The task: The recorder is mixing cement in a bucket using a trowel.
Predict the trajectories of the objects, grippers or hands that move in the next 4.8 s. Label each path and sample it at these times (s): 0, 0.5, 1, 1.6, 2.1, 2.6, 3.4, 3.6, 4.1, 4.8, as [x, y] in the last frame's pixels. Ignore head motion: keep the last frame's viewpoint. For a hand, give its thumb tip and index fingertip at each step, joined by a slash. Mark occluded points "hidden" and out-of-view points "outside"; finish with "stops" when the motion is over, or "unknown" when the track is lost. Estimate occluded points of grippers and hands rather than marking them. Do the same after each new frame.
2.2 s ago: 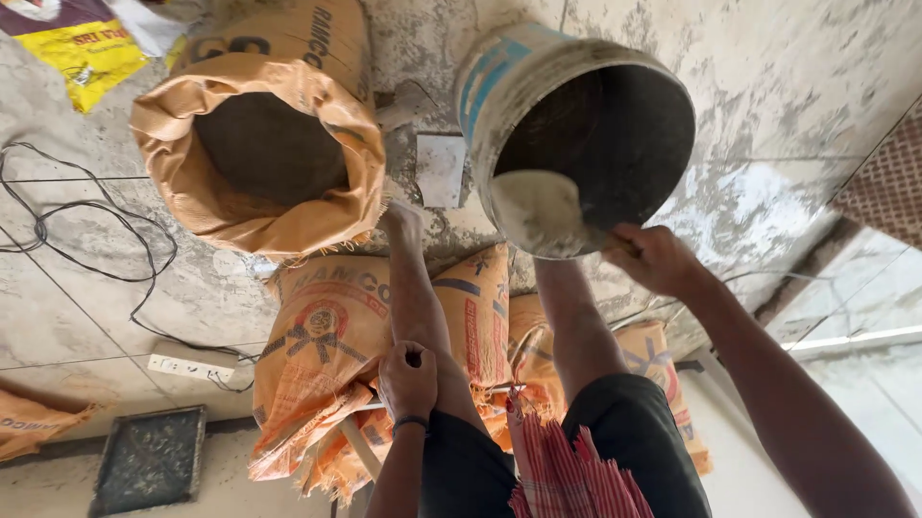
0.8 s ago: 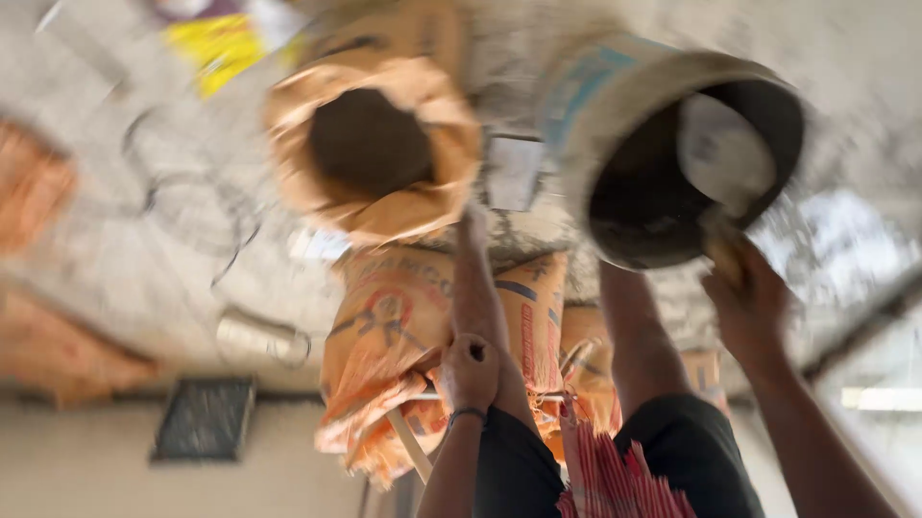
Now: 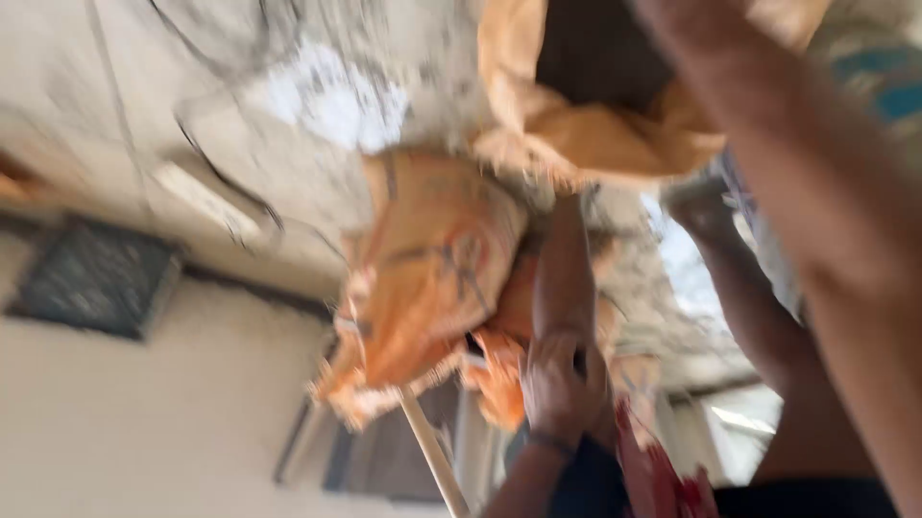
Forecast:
steel trowel with wooden handle: [697, 110] [597, 58] [563, 112] [623, 114] [802, 285] [841, 259] [880, 215] [863, 219] [840, 180] hidden
left hand: [588, 361]/[582, 363] [599, 362]/[590, 371] [605, 355]/[593, 363] [608, 355]/[595, 362] [611, 348]/[591, 350] [617, 349]/[595, 357] [619, 356]/[600, 363] [624, 356]/[606, 367] [609, 361]/[593, 366] [606, 360]/[593, 369]
right hand: [596, 42]/[602, 45] [639, 68]/[633, 65] [629, 159]/[597, 131] [675, 194]/[684, 163] [827, 359]/[845, 339] [796, 332]/[800, 329] [855, 248]/[851, 257] [837, 253]/[820, 268] [811, 222]/[811, 215] [727, 175]/[716, 183]

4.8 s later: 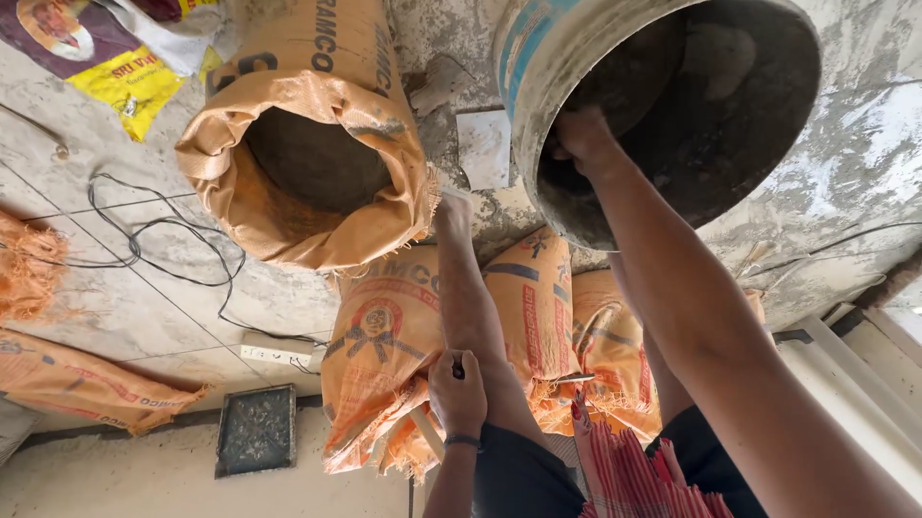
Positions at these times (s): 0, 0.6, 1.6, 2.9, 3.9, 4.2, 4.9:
steel trowel with wooden handle: hidden hidden [608, 170] [573, 149] hidden hidden hidden
cement-stained bucket with blue label: [660, 108] [660, 108] [655, 118] [665, 101] [657, 104] [671, 115] [687, 115]
left hand: [467, 351]/[468, 362] [471, 357]/[472, 366] [535, 125]/[507, 121] [531, 100]/[516, 107] [535, 103]/[516, 115] [546, 110]/[526, 119] [576, 107]/[549, 115]
right hand: [554, 119]/[555, 129] [608, 56]/[599, 38] [644, 190]/[646, 177] [607, 177]/[610, 167] [615, 81]/[608, 53] [629, 104]/[627, 104] [582, 135]/[576, 146]

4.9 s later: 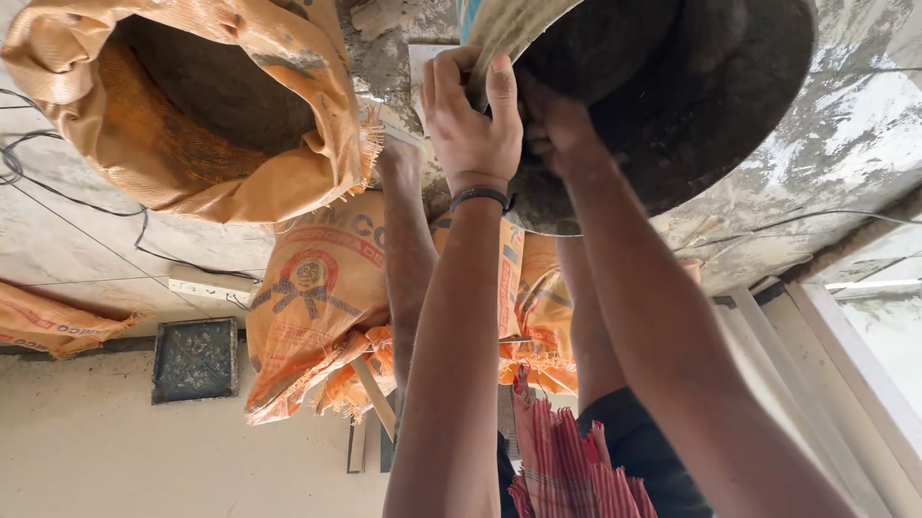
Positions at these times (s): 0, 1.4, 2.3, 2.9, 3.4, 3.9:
cement-stained bucket with blue label: [641, 79] [620, 70] [624, 78] [618, 72] [620, 75] [625, 95]
left hand: [507, 55]/[481, 58] [477, 42]/[458, 53] [489, 46]/[467, 54] [489, 40]/[461, 46] [496, 46]/[470, 55] [486, 66]/[467, 72]
right hand: [533, 82]/[524, 95] [573, 109]/[574, 108] unknown

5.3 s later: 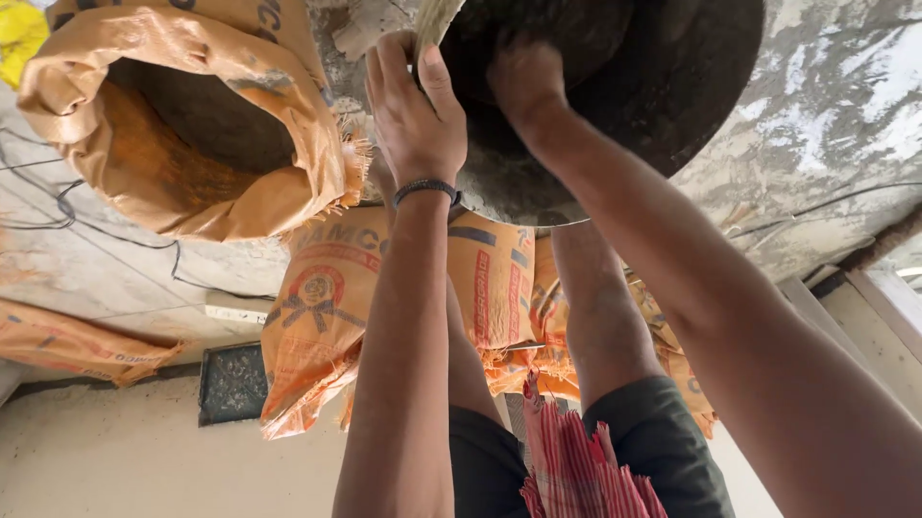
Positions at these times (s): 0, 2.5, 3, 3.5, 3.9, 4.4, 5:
cement-stained bucket with blue label: [591, 72] [613, 57] [598, 43] [599, 38] [592, 32] [578, 32] [590, 38]
left hand: [433, 44]/[421, 45] [453, 31]/[422, 28] [446, 24]/[426, 38] [447, 26]/[426, 39] [449, 28]/[427, 38] [454, 28]/[430, 41] [468, 35]/[438, 44]

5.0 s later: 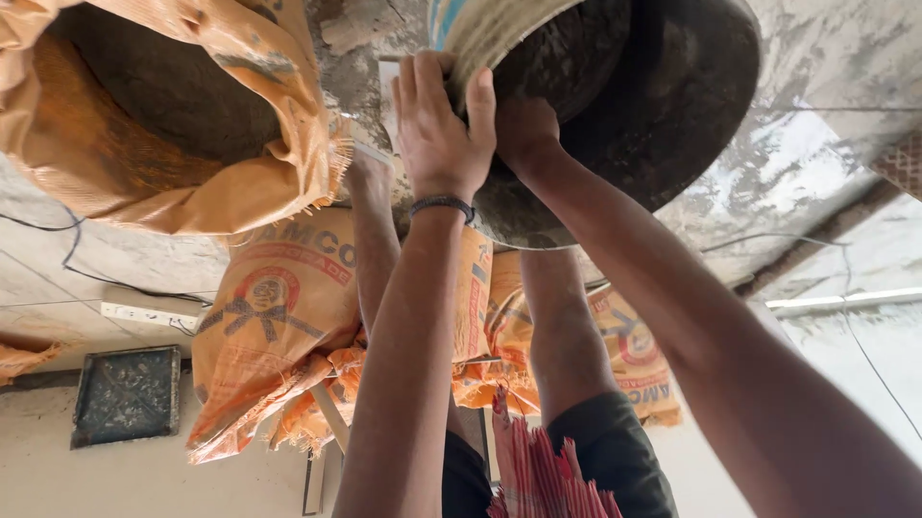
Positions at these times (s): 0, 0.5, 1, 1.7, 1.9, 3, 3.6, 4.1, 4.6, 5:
steel trowel with wooden handle: hidden hidden hidden hidden [533, 98] [572, 82] [561, 96] [552, 107] [621, 186] [611, 197]
left hand: [488, 75]/[454, 76] [495, 70]/[460, 73] [497, 67]/[463, 75] [503, 77]/[466, 70] [498, 72]/[462, 67] [497, 76]/[463, 74] [509, 77]/[470, 74] [502, 77]/[467, 77] [493, 71]/[460, 81] [489, 62]/[456, 67]
right hand: [498, 125]/[505, 128] [632, 86]/[619, 89] [582, 90]/[585, 82] [498, 103]/[497, 113] [561, 119]/[552, 114] [561, 119]/[584, 125] [500, 120]/[518, 93] [577, 195]/[588, 191] [636, 281]/[652, 259] [660, 245]/[670, 232]

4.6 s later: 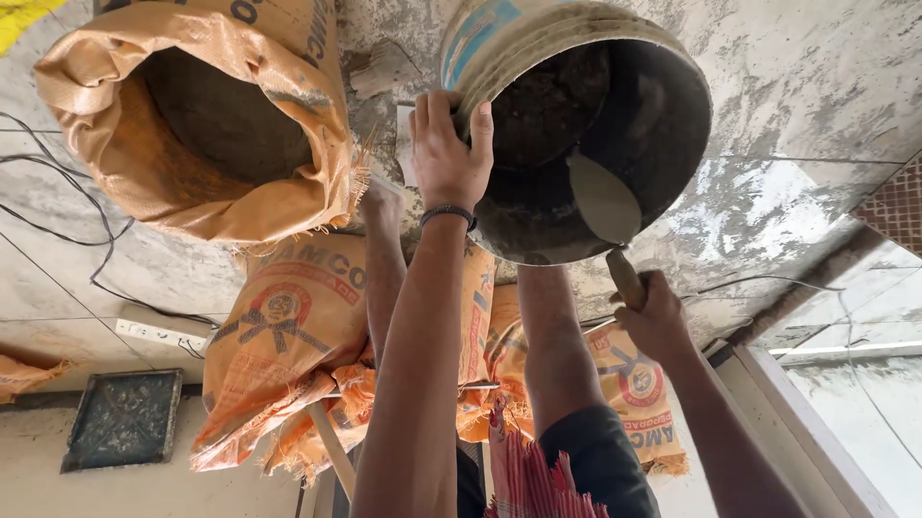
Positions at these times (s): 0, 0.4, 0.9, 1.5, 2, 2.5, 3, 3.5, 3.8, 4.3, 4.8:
steel trowel with wooden handle: [608, 213] [601, 225] [672, 293] [335, 129] [302, 144] [279, 155] [221, 156] [477, 204] [538, 137] [495, 113] [632, 145]
left hand: [490, 103]/[463, 112] [487, 95]/[460, 101] [479, 98]/[455, 107] [277, 229]/[273, 256] [228, 211]/[230, 217] [237, 215]/[232, 202] [310, 340]/[296, 322] [357, 345]/[340, 326] [357, 345]/[344, 331] [357, 346]/[349, 335] [350, 348]/[348, 339]
right hand: [625, 301]/[639, 281] [647, 270]/[657, 258] [690, 346]/[700, 338] [414, 201]/[427, 173] [292, 94]/[308, 84] [274, 165]/[313, 168] [274, 181]/[317, 184] [532, 253]/[539, 251] [564, 184]/[570, 196] [513, 175]/[517, 143] [568, 258]/[603, 229]

